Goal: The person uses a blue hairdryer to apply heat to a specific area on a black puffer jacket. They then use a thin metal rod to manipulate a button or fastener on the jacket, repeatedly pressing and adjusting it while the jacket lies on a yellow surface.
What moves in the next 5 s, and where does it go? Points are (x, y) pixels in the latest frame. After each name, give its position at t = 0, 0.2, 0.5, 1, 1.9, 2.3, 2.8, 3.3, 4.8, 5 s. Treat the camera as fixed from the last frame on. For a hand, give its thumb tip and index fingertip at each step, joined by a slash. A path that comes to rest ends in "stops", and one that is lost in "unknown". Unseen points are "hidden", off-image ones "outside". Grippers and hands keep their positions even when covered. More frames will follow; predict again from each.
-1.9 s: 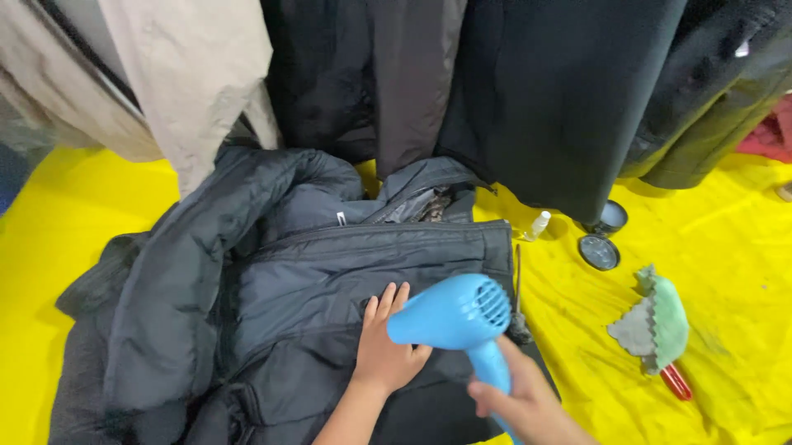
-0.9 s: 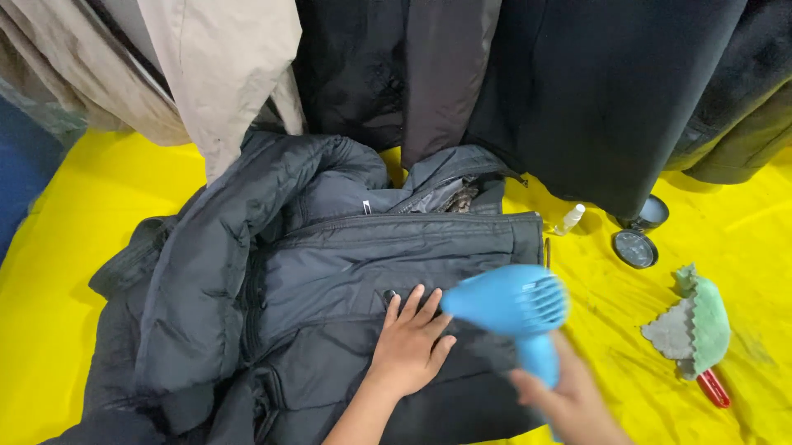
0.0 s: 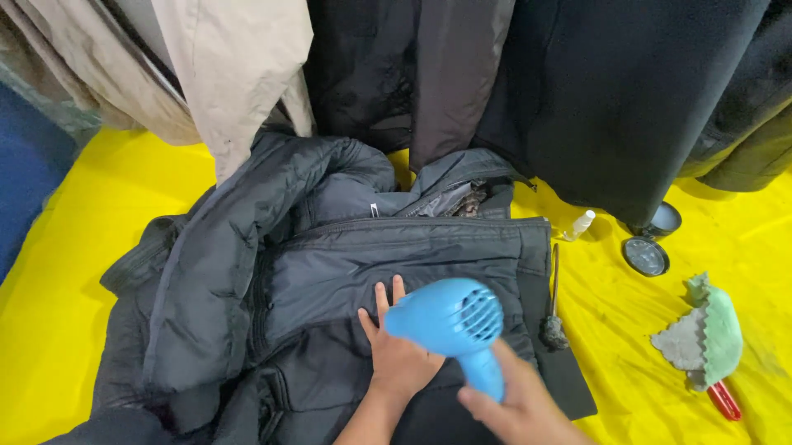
blue hairdryer: (454, 324) (550, 301) (447, 326) (528, 307) (464, 310) (517, 303) (552, 307) (544, 304) (513, 314) (527, 308)
left hand: (449, 335)/(428, 298) (452, 332)/(433, 311) (448, 332)/(442, 319) (436, 315)/(412, 288) (411, 317)/(393, 281) (364, 312)/(348, 281) (380, 303)/(375, 278) (365, 311)/(361, 279) (357, 309)/(355, 282) (339, 320)/(343, 284)
right hand: (461, 384)/(459, 338) (538, 356)/(546, 331) (453, 388)/(452, 351) (521, 374)/(530, 349) (463, 378)/(467, 360) (511, 369)/(520, 339) (543, 365)/(550, 356) (540, 369)/(546, 360) (512, 384)/(516, 359) (524, 378)/(531, 352)

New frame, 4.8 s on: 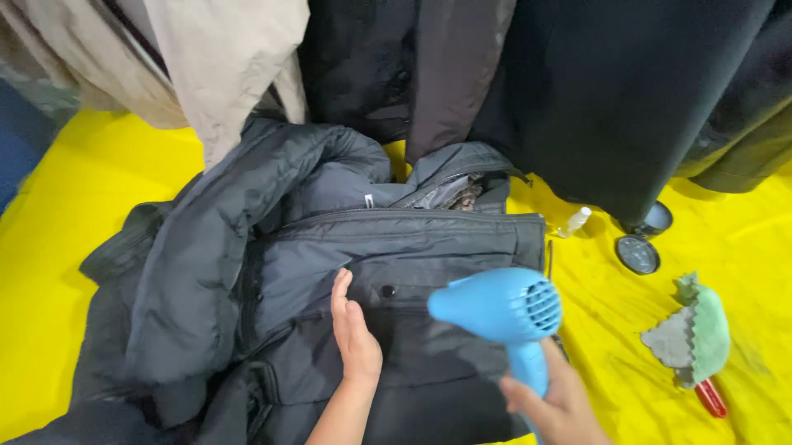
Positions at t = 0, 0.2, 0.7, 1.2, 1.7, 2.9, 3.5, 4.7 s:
blue hairdryer: (507, 310) (521, 304) (472, 304) (461, 305) (492, 298) (588, 303) (590, 300) (567, 297)
left hand: (349, 302)/(348, 275) (331, 314)/(335, 276) (325, 318)/(325, 279) (323, 311)/(324, 278) (334, 316)/(326, 282) (499, 353)/(483, 300) (362, 312)/(345, 279) (339, 312)/(327, 281)
right hand: (505, 380)/(510, 355) (517, 375)/(525, 349) (470, 375)/(478, 364) (460, 377)/(463, 357) (486, 371)/(494, 317) (572, 371)/(584, 339) (570, 366)/(579, 344) (554, 363)/(561, 335)

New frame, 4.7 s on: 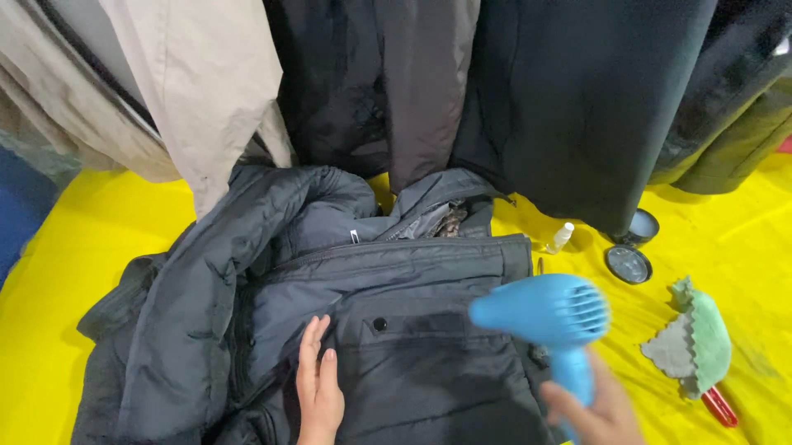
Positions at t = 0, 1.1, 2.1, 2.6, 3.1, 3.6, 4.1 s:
blue hairdryer: (553, 316) (498, 345) (558, 330) (517, 336) (700, 296) outside outside
left hand: (328, 349)/(316, 319) (366, 353)/(363, 330) stops
right hand: (545, 386)/(551, 356) (499, 409)/(501, 358) (545, 383)/(548, 374) (520, 411)/(523, 401) (660, 345)/(669, 334) outside outside

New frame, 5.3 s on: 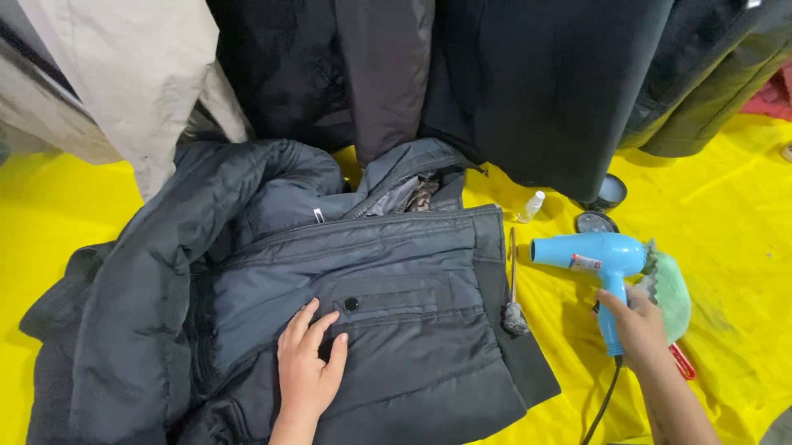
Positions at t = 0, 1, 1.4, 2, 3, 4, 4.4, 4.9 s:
thin rod with grey cloth tip: (514, 286) (514, 286) (507, 277) (527, 253) (469, 280) (460, 283) (461, 320) (466, 311)
left hand: (342, 336)/(337, 316) (344, 339)/(338, 316) (343, 340)/(337, 316) (342, 342)/(335, 320) (427, 324)/(423, 291) (420, 315)/(419, 285) (417, 324)/(423, 288) (419, 324)/(423, 287)
right hand: (600, 290)/(604, 287) (478, 310)/(497, 298) (474, 297)/(490, 289) (522, 280)/(530, 263) (430, 288)/(439, 292) (436, 284)/(441, 283) (429, 322)/(442, 328) (430, 303)/(440, 312)

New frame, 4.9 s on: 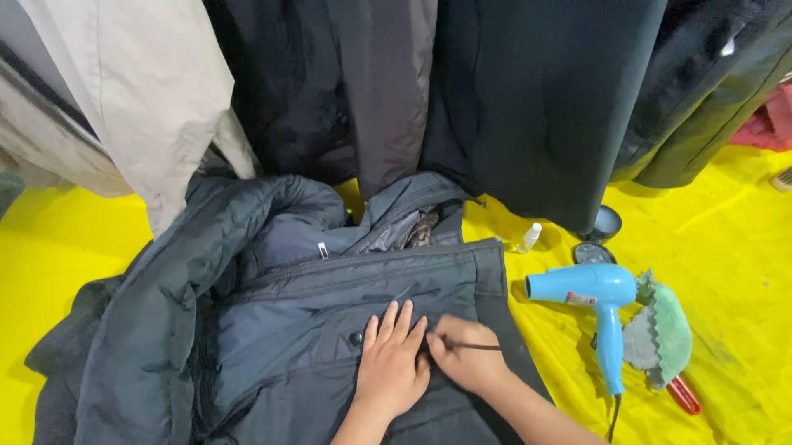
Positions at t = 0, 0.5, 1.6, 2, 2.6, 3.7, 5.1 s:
thin rod with grey cloth tip: (468, 346) (476, 354) (470, 345) (484, 401) (485, 384) (474, 378) (462, 332)
left hand: (421, 357)/(425, 320) (420, 353)/(423, 321) (420, 354)/(422, 317) (421, 354)/(421, 317) (420, 356)/(420, 318) (423, 355)/(429, 337) (424, 355)/(422, 352)
right hand: (433, 336)/(442, 344) (428, 323)/(432, 315) (442, 331)/(442, 331) (441, 373)/(433, 372) (443, 378)/(437, 377) (442, 365)/(442, 364) (439, 325)/(445, 331)

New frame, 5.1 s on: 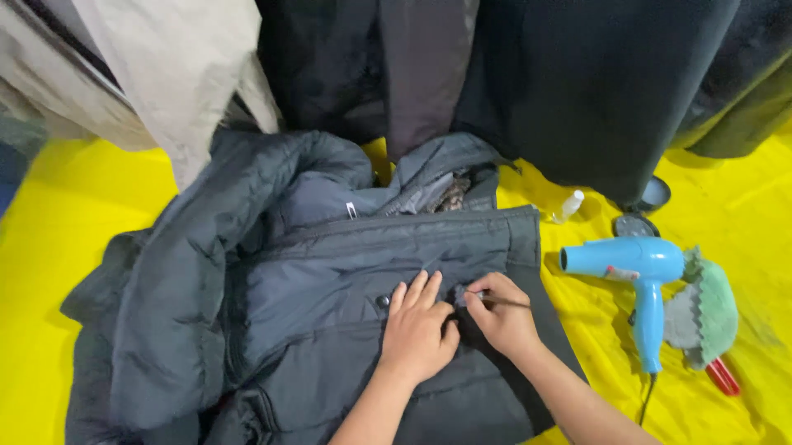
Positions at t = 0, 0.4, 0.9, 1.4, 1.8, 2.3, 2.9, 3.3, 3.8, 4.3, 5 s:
thin rod with grey cloth tip: (493, 300) (495, 330) (496, 322) (506, 315) (513, 301) (497, 327) (496, 312) (500, 338) (498, 325) (496, 315) (499, 324)
right hand: (469, 293)/(474, 299) (466, 331)/(467, 329) (462, 320)/(464, 323) (460, 301)/(464, 301) (465, 306)/(464, 316) (468, 326)/(466, 325) (459, 317)/(460, 317) (454, 322)/(462, 323) (454, 311)/(452, 307) (452, 299)/(454, 302) (446, 317)/(459, 323)

